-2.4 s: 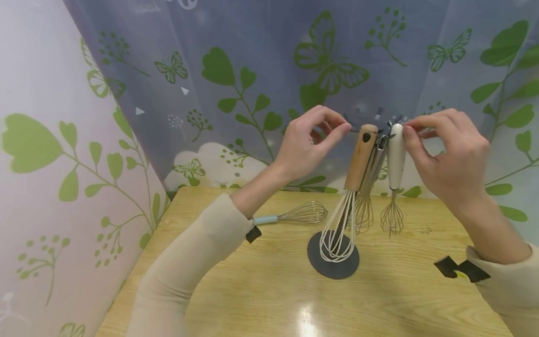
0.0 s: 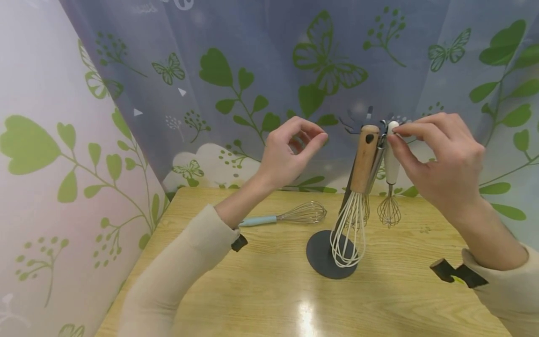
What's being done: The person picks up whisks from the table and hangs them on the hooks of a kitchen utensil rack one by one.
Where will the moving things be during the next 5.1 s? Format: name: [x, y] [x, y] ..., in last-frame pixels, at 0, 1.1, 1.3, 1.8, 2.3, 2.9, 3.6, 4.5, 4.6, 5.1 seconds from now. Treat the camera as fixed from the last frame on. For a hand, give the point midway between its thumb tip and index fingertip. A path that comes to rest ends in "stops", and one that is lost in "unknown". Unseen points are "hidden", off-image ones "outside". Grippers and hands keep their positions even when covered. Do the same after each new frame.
left hand: [321, 140] [281, 185] [275, 190] [261, 197] [255, 206] [250, 215] [248, 219] [247, 223] stops

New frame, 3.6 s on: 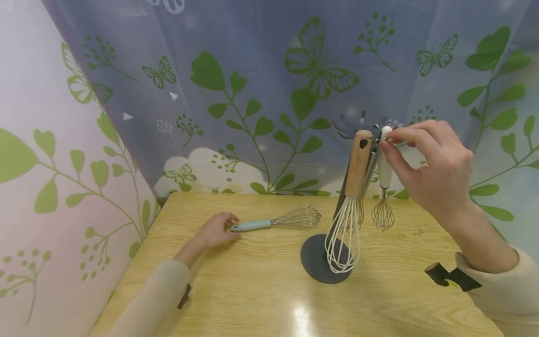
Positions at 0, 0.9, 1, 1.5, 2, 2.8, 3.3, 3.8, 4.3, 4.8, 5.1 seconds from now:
light blue handled whisk: [275, 222] [276, 223] [276, 223] [276, 223] [275, 222] [281, 216] [286, 213] [287, 212] [288, 211] [287, 207] [286, 205]
left hand: [242, 224] [241, 228] [240, 229] [241, 229] [240, 226] [246, 216] [253, 210] [255, 208] [258, 205] [262, 201] [264, 198]

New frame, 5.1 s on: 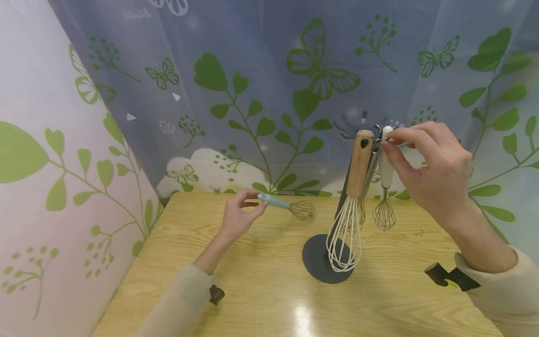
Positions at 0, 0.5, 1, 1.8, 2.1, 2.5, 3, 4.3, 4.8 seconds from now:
light blue handled whisk: [289, 205] [288, 203] [287, 203] [283, 210] [286, 212] [290, 213] [296, 214] [315, 205] [318, 196]
left hand: [266, 198] [270, 193] [273, 191] [281, 187] [285, 187] [289, 186] [299, 183] [321, 171] [326, 159]

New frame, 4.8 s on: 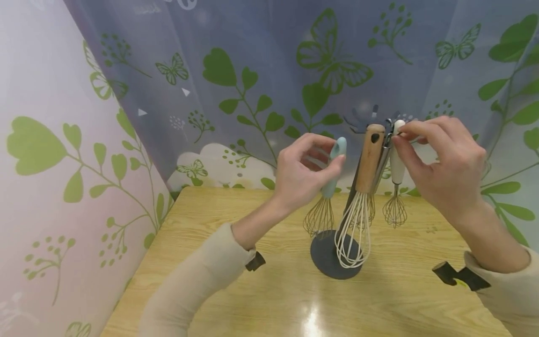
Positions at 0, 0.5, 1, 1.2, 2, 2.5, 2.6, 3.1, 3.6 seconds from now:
light blue handled whisk: [328, 192] [330, 184] [330, 179] [331, 178] [335, 178] [338, 182] [338, 182] [341, 181] [342, 180]
left hand: [336, 155] [340, 148] [339, 142] [341, 140] [347, 139] [350, 144] stops

